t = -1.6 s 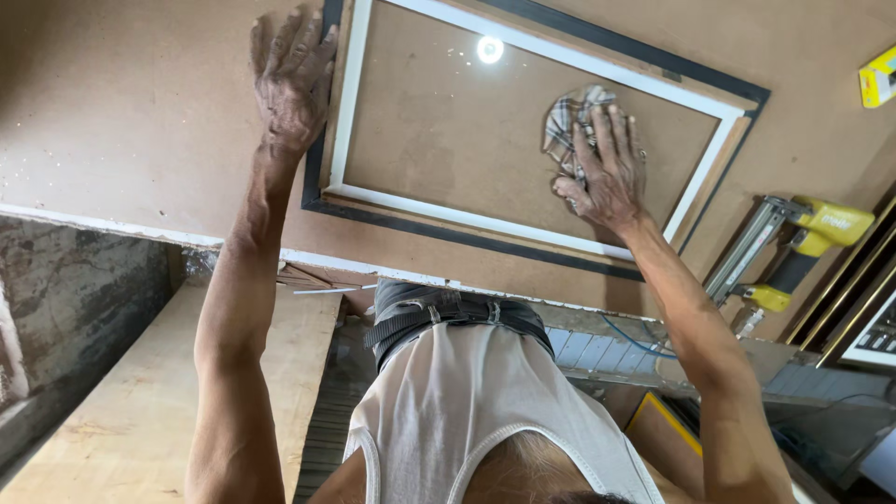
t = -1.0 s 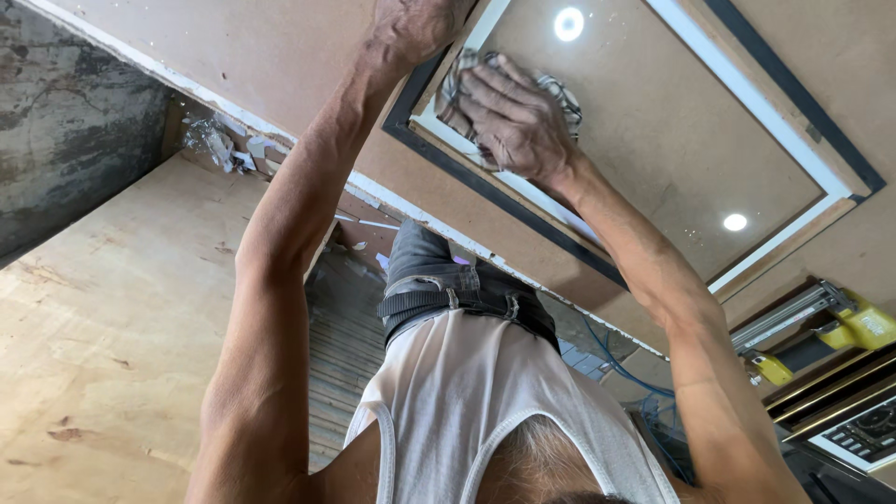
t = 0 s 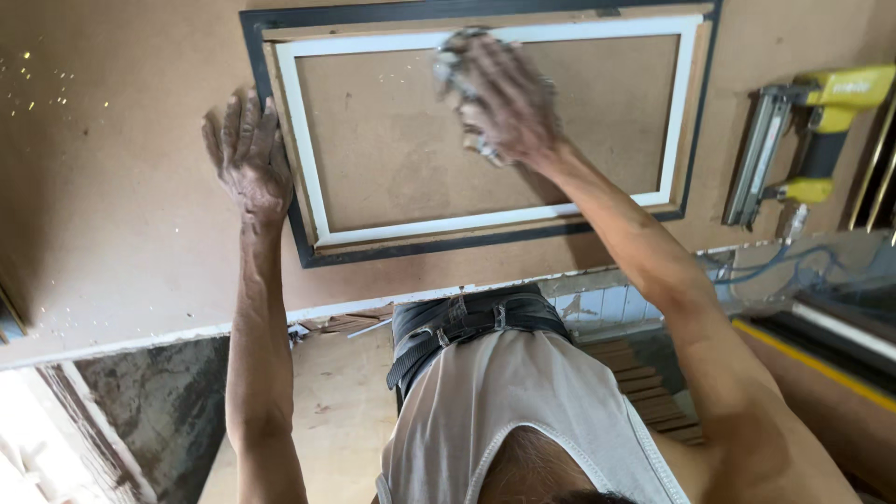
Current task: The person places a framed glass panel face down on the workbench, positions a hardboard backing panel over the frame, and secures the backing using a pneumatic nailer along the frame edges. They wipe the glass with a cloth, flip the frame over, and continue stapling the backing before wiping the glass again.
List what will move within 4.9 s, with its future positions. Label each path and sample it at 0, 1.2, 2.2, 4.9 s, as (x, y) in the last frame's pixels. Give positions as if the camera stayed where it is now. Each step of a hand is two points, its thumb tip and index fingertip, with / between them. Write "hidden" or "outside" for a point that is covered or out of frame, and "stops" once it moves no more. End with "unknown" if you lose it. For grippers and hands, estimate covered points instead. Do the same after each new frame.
plaid wiping cloth: (483, 92) (603, 153) (610, 150) (95, 65)
dark picture frame with glass and white mat: (483, 133) (479, 130) (470, 129) (523, 107)
left hand: (281, 128)/(274, 105) (262, 132)/(258, 107) (278, 105)/(275, 82) outside
right hand: (458, 104)/(465, 54) (589, 141)/(644, 114) (581, 132)/(646, 106) unknown

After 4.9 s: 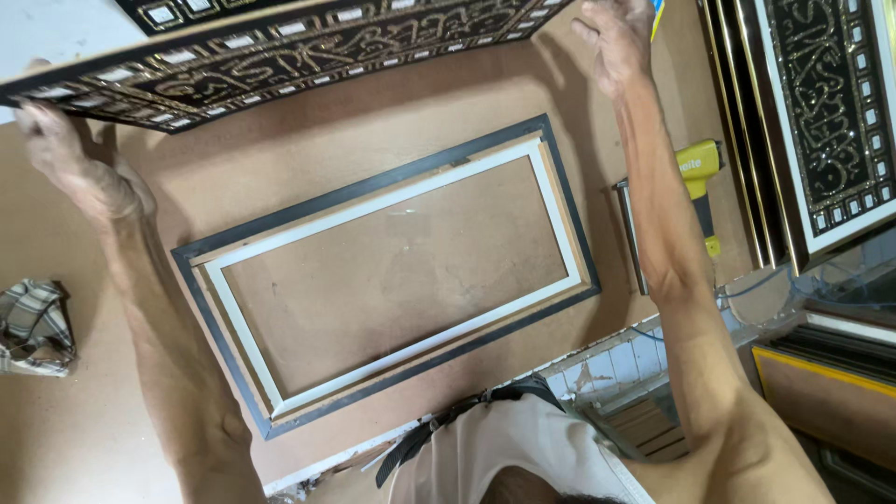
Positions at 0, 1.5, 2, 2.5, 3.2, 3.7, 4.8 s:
hardboard backing panel with calligraphy front: (294, 56) (310, 118) (392, 300) (387, 256) (414, 250) (433, 256) (400, 255)

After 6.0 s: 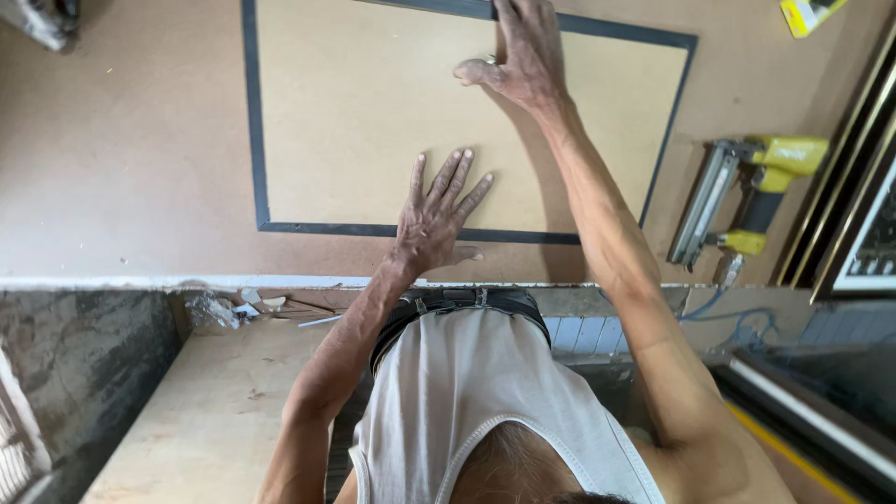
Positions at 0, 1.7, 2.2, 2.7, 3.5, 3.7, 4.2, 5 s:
hardboard backing panel with calligraphy front: (459, 119) (451, 153) (451, 153) (451, 153) (451, 153) (451, 153) (451, 153) (444, 140)
yellow pneumatic nailer: (752, 193) (680, 278) (680, 283) (699, 254) (719, 192) (734, 182) (719, 139) (722, 133)
right hand: (448, 78)/outside (692, 308)/(694, 262) (692, 315)/(693, 265) (708, 289)/(715, 247) (735, 227)/(741, 186) (733, 228)/(738, 202) (708, 159)/(715, 140) (706, 150)/(713, 121)

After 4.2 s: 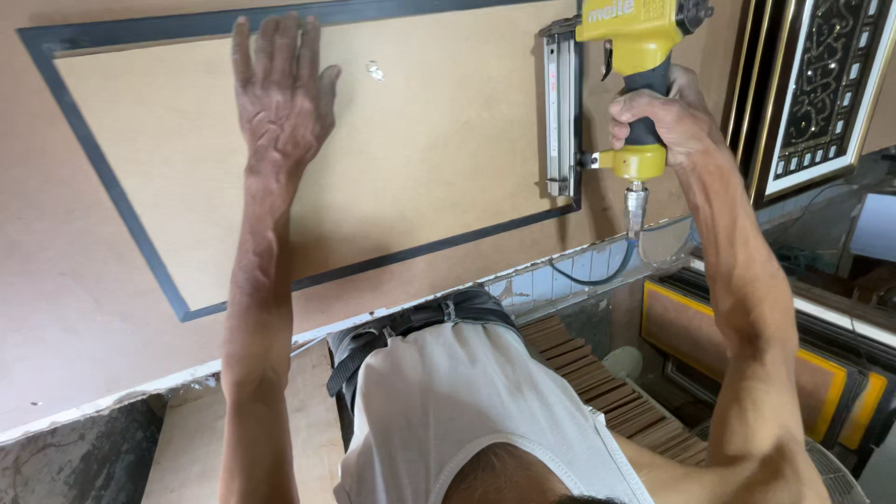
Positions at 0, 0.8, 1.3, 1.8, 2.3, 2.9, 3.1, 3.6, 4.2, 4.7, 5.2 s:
dark picture frame with glass and white mat: (350, 147) (350, 147) (350, 147) (350, 147) (350, 147) (335, 147) (341, 143) (352, 142) (320, 130) (314, 131) (313, 151)
hardboard backing panel with calligraphy front: (350, 151) (353, 153) (352, 154) (350, 145) (344, 143) (299, 154) (300, 160) (309, 159) (278, 143) (271, 149) (272, 178)
yellow pneumatic nailer: (627, 84) (629, 76) (637, 69) (508, 63) (500, 54) (309, 47) (276, 30) (273, 32) (196, 96) (214, 106) (254, 195)
left hand: (327, 75)/(304, 27) (230, 82)/(221, 68) (234, 84)/(222, 71) (242, 72)/(228, 60) (247, 71)/(229, 43) (234, 99)/(167, 39) (250, 94)/(190, 37) (260, 87)/(196, 37) (242, 201)/(180, 162) (245, 196)/(183, 161) (244, 247)/(198, 225)
right hand: (622, 108)/(624, 85) (618, 98)/(617, 64) (622, 95)/(626, 66) (500, 119)/(490, 78) (492, 115)/(483, 72) (325, 115)/(305, 68) (298, 104)/(272, 52) (298, 108)/(277, 59) (234, 161)/(203, 111) (258, 173)/(231, 129) (296, 249)/(275, 213)

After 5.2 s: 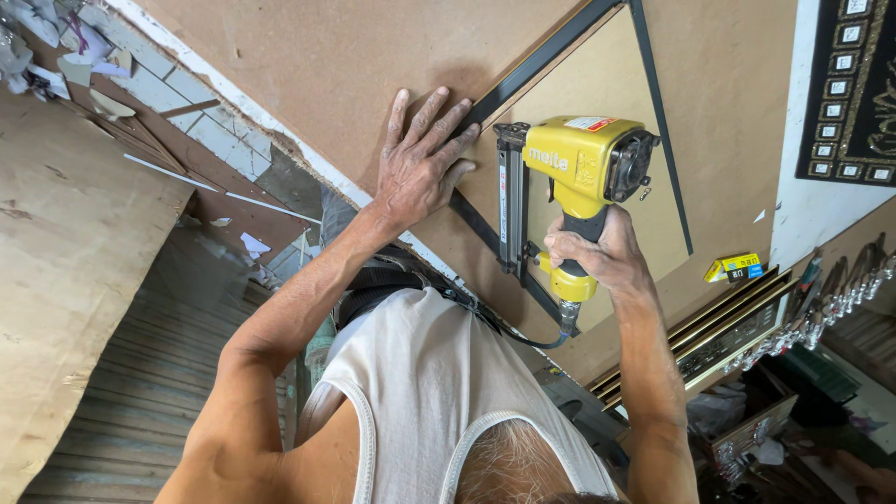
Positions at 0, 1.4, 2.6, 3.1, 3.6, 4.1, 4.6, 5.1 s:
dark picture frame with glass and white mat: (574, 189) (574, 209) (532, 224) (524, 222) (492, 203) (489, 202) (536, 187) (569, 189)
hardboard backing panel with calligraphy front: (574, 189) (574, 210) (533, 225) (525, 222) (493, 203) (489, 202) (536, 187) (569, 189)
yellow pneumatic nailer: (574, 193) (539, 296) (559, 350) (573, 371) (583, 386) (593, 389) (616, 357) (616, 360)
left hand: (472, 171)/(475, 127) (451, 193)/(474, 183) (479, 269)/(547, 253) (488, 269)/(555, 256) (519, 307)/(571, 294) (517, 306)/(567, 292) (536, 215)/(557, 163) (524, 25)/(476, 25)
right hand: (556, 244)/(555, 206) (509, 322)/(514, 290) (515, 369)/(517, 366) (531, 390)/(535, 383) (542, 398)/(550, 384) (553, 398)/(559, 386) (594, 353)/(604, 346) (613, 291)/(608, 279)

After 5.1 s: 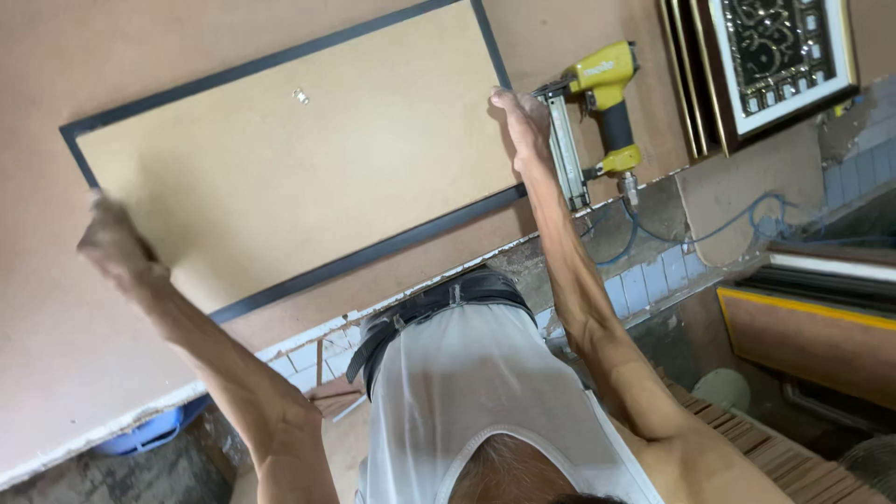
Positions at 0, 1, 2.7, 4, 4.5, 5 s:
dark picture frame with glass and white mat: (305, 157) (585, 75) (728, 12) hidden hidden hidden
hardboard backing panel with calligraphy front: (305, 157) (591, 73) (730, 5) hidden hidden hidden
left hand: (105, 201)/(117, 233) (468, 60)/(472, 29) (452, 103)/(452, 96) unknown
right hand: (502, 95)/(502, 89) (696, 247)/(693, 243) outside outside unknown

